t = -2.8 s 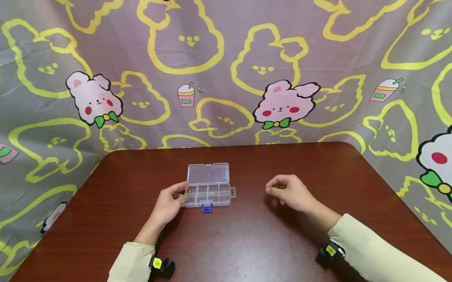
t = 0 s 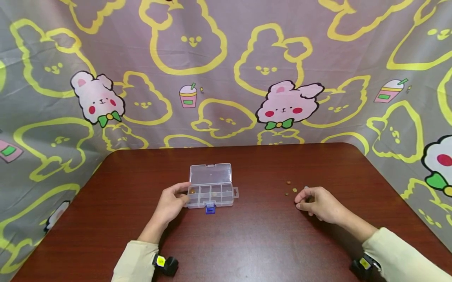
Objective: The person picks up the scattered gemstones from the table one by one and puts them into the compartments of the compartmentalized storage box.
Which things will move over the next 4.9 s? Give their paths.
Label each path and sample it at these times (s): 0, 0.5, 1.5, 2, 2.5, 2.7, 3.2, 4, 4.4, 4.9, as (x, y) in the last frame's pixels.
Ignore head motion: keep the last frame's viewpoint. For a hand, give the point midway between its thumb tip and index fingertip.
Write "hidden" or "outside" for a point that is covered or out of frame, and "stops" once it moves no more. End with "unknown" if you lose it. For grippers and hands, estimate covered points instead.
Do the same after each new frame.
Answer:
dark gemstone: (296, 203) (297, 204) (283, 201) (272, 199) (256, 194) (250, 193) (238, 187) (227, 186) (228, 187) (229, 190)
right hand: (297, 205) (298, 205) (284, 203) (272, 202) (257, 196) (251, 194) (238, 188) (226, 186) (227, 187) (234, 186)

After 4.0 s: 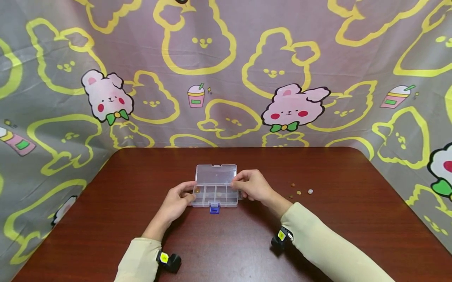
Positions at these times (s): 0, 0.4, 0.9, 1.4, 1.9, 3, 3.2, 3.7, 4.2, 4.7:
right hand: (231, 186) (232, 187) (239, 187) (249, 189) (263, 189) (309, 184) (312, 185) (310, 189) stops

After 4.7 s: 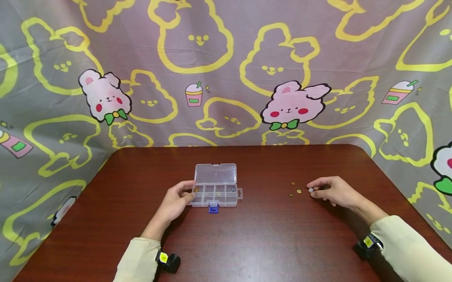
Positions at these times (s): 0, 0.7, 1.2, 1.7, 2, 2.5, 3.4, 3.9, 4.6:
white gemstone: (311, 190) (310, 190) (313, 189) (307, 187) (298, 187) (279, 187) (249, 189) (237, 191) (221, 192)
right hand: (309, 191) (311, 191) (312, 189) (306, 188) (297, 187) (278, 189) (248, 191) (235, 193) (219, 194)

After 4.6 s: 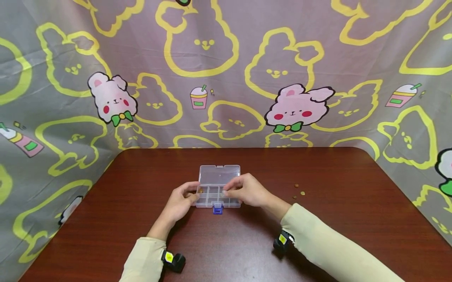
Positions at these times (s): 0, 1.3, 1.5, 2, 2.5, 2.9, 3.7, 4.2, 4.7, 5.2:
white gemstone: (225, 193) (203, 195) (202, 196) (201, 196) (198, 203) stops
right hand: (223, 194) (201, 197) (201, 198) (200, 198) (201, 198) (208, 196) (242, 195) (273, 193) (295, 189) (303, 192)

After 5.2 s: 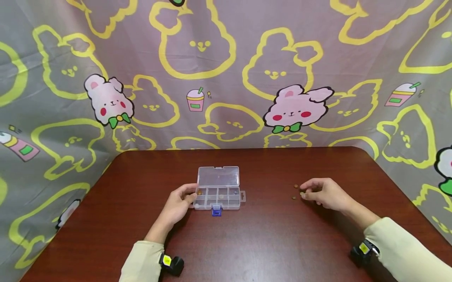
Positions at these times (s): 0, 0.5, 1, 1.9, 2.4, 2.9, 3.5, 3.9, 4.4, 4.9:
pale yellow gemstone: (302, 194) (302, 194) (303, 194) (304, 193) (304, 193) (292, 191) (273, 191) (261, 191) (243, 191) (230, 193)
right hand: (302, 193) (302, 195) (302, 195) (305, 194) (304, 193) (292, 192) (273, 194) (261, 193) (244, 193) (230, 194)

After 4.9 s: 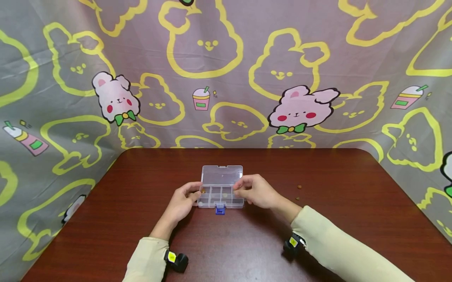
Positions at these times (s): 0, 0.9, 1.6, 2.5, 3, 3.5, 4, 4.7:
pale yellow gemstone: (234, 192) (217, 195) (215, 196) (214, 203) stops
right hand: (234, 193) (216, 196) (214, 197) (231, 194) (252, 195) (274, 199) (290, 200) (299, 200)

